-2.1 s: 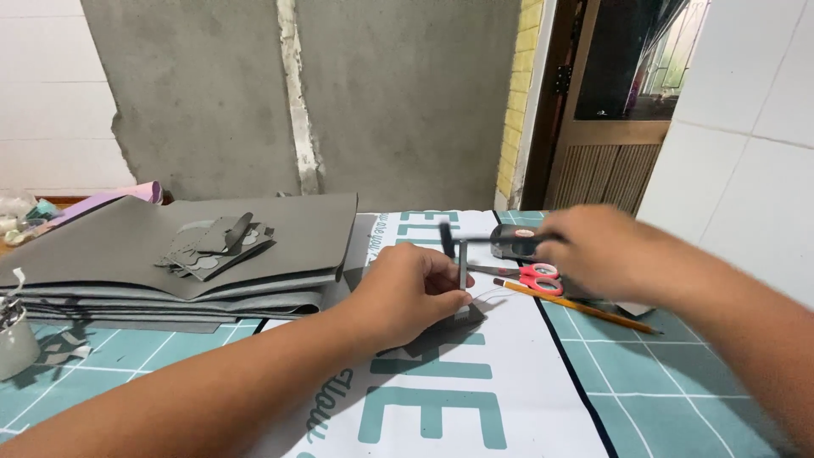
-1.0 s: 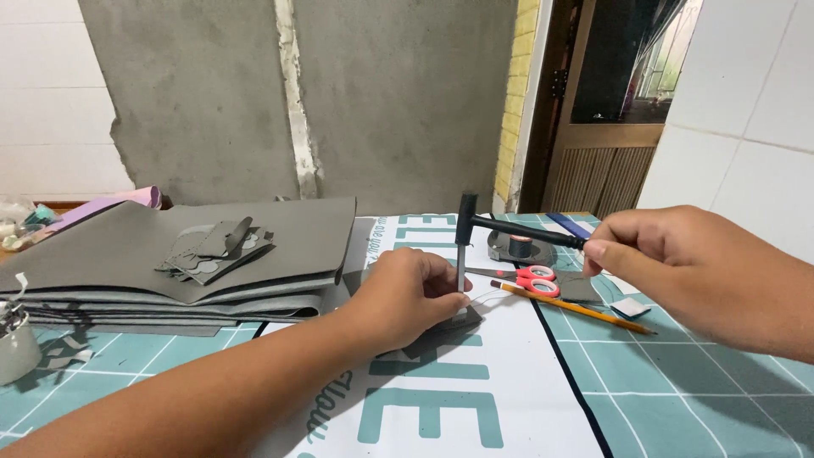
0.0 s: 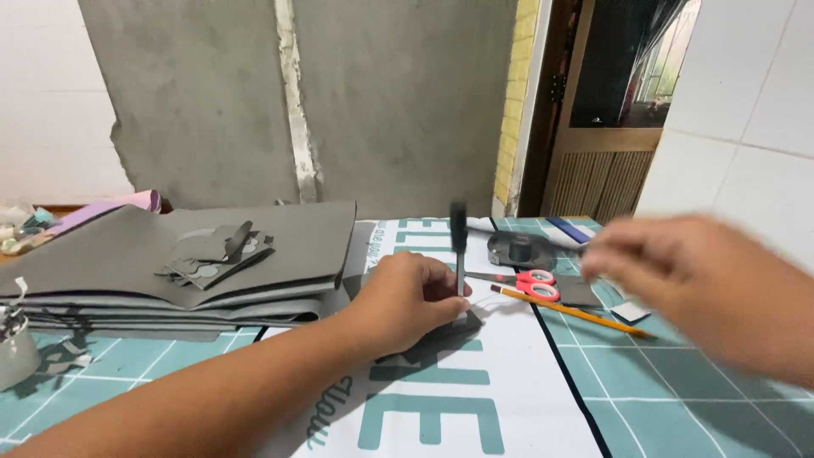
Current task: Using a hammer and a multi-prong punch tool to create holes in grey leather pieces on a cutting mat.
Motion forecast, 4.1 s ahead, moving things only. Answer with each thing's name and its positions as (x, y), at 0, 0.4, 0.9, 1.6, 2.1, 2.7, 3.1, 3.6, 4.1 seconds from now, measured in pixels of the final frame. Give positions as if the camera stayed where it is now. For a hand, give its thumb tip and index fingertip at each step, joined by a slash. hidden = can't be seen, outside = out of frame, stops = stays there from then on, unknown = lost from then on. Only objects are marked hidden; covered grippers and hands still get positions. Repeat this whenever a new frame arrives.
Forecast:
small black hammer: (511, 237) hidden hidden (514, 238) (516, 224) hidden hidden hidden (530, 142)
right hand: (607, 251)/(589, 273) (654, 176)/(645, 209) (645, 224)/(610, 227) (646, 223)/(604, 240) (611, 240)/(613, 272) (636, 188)/(628, 228) (639, 180)/(603, 228) (624, 193)/(619, 237) (579, 209)/(580, 252)

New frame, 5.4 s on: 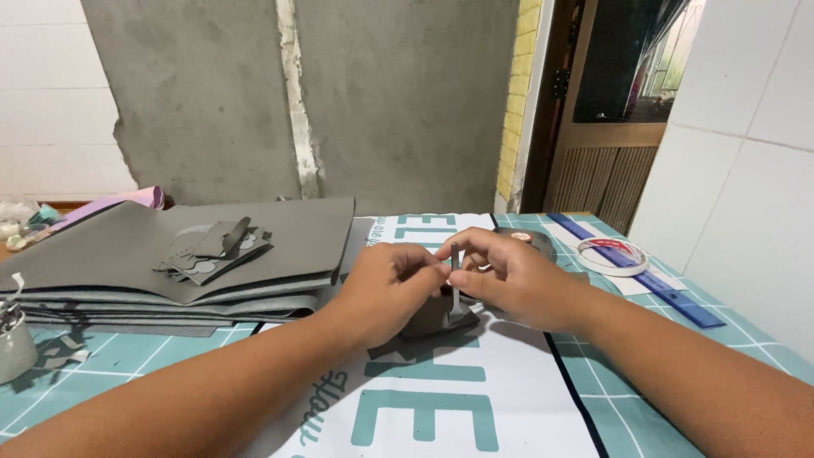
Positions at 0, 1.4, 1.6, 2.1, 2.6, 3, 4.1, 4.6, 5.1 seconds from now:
metal multi-prong punch: (455, 279) (463, 269) (479, 250) (489, 241) (478, 252) (471, 261) (475, 257) stops
layered grey leather pieces: (434, 316) (432, 300) (438, 285) (444, 287) (447, 291) (456, 301) (460, 313) (457, 301) (463, 299)
left hand: (440, 268)/(445, 282) (448, 272)/(450, 264) (445, 254)/(450, 244) (442, 312)/(455, 269) (451, 305)/(445, 276) (449, 312)/(445, 282) (450, 315)/(452, 288) (445, 314)/(442, 298) (455, 301)/(459, 297)
right hand: (451, 272)/(436, 255) (460, 251)/(459, 266) (481, 223)/(482, 244) (492, 207)/(493, 229) (477, 219)/(477, 247) (470, 236)/(463, 258) (464, 253)/(455, 275) (474, 240)/(462, 265) (481, 235)/(467, 258)

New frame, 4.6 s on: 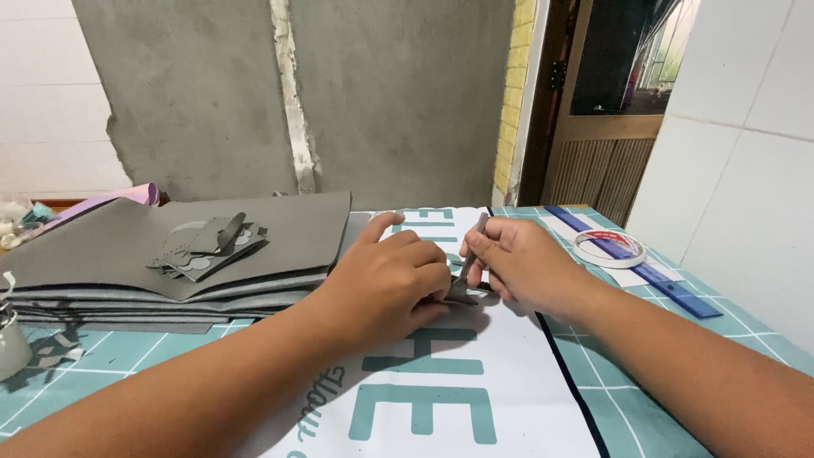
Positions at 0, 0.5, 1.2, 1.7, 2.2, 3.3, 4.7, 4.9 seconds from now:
metal multi-prong punch: (472, 253) (477, 249) (479, 242) (475, 249) (468, 258) (460, 261) stops
layered grey leather pieces: (454, 294) (460, 291) (433, 284) (450, 290) (452, 296) (426, 267) (419, 267) (418, 268)
left hand: (442, 307)/(439, 291) (451, 294)/(456, 289) (452, 298)/(444, 282) (429, 294)/(434, 281) (433, 294)/(438, 285) (440, 314)/(469, 301) (436, 307)/(452, 295) (437, 310)/(455, 298)
right hand: (470, 232)/(459, 257) (478, 226)/(464, 250) (481, 220)/(469, 245) (473, 224)/(466, 255) (463, 236)/(456, 269) (467, 245)/(457, 262) (452, 256)/(452, 277) (455, 249)/(451, 272)

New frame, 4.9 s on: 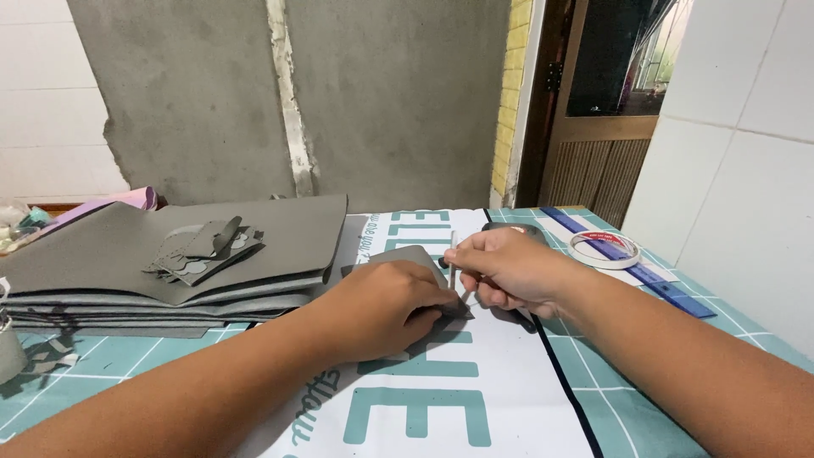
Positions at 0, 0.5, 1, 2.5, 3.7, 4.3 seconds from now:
metal multi-prong punch: (453, 265) (470, 245) (477, 243) (443, 260) (448, 262) (454, 258)
layered grey leather pieces: (417, 271) (439, 279) (429, 268) (420, 258) (425, 274) (425, 275)
left hand: (436, 313)/(453, 300) (439, 287)/(446, 270) (433, 321)/(409, 329) (406, 294)/(413, 293) (438, 321)/(434, 291) (431, 316)/(432, 285)
right hand: (454, 252)/(450, 275) (468, 237)/(467, 257) (473, 222)/(474, 253) (441, 274)/(433, 277) (446, 270)/(442, 278) (451, 265)/(445, 274)

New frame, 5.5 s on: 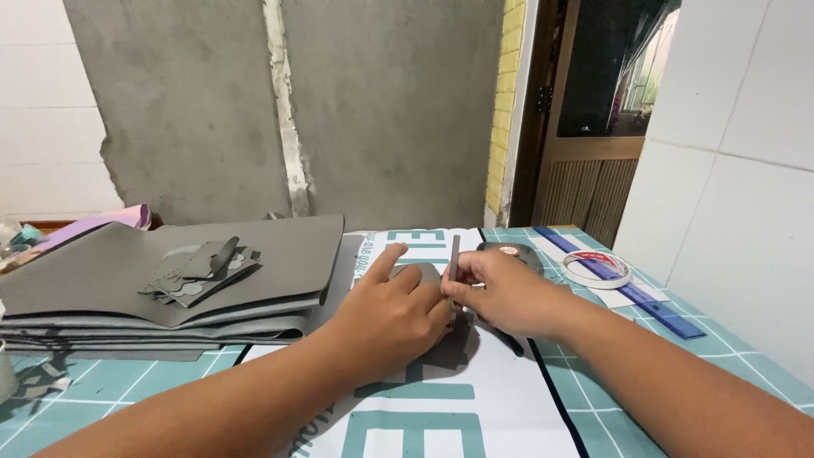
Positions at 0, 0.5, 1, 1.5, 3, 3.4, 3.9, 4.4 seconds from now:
metal multi-prong punch: (453, 270) (459, 271) (457, 269) (468, 250) (451, 272) (451, 266) (445, 278) (449, 289)
left hand: (453, 306)/(427, 313) (425, 302)/(421, 316) (424, 312)/(418, 307) (402, 301)/(416, 281) (429, 336)/(418, 305) (435, 319)/(415, 302) (427, 330)/(417, 313) (420, 328)/(426, 324)
right hand: (443, 283)/(449, 297) (450, 284)/(455, 299) (447, 280)/(450, 291) (459, 259)/(447, 268) (445, 285)/(430, 291) (446, 280)/(431, 288) (442, 290)/(437, 303) (445, 305)/(447, 305)

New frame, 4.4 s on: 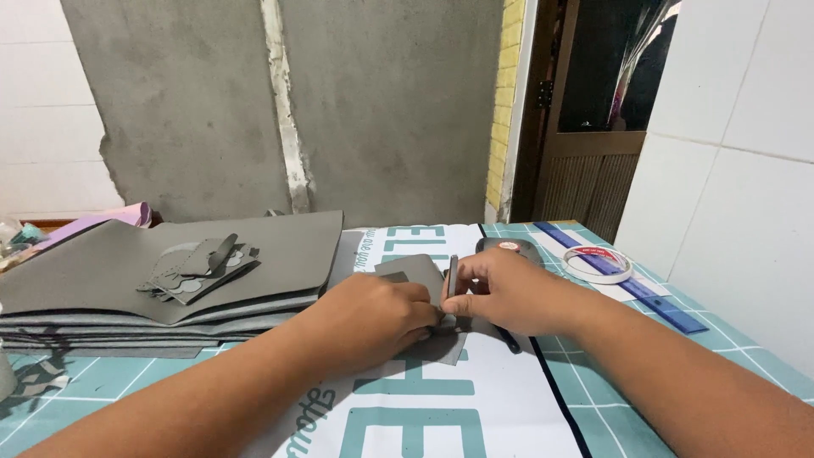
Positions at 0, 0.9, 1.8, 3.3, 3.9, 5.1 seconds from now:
metal multi-prong punch: (450, 285) (454, 290) (452, 292) (456, 275) (457, 295) (465, 295)
layered grey leather pieces: (420, 279) (427, 294) (425, 291) (423, 291) (422, 293) (418, 313)
left hand: (421, 324)/(427, 320) (434, 349)/(429, 307) (431, 346)/(430, 319) (440, 345)/(436, 308) (438, 344)/(442, 321) (432, 345)/(440, 307)
right hand: (446, 301)/(448, 301) (449, 303)/(451, 312) (447, 302)/(447, 313) (444, 286)/(445, 300) (444, 315)/(452, 323) (450, 320)/(448, 321)

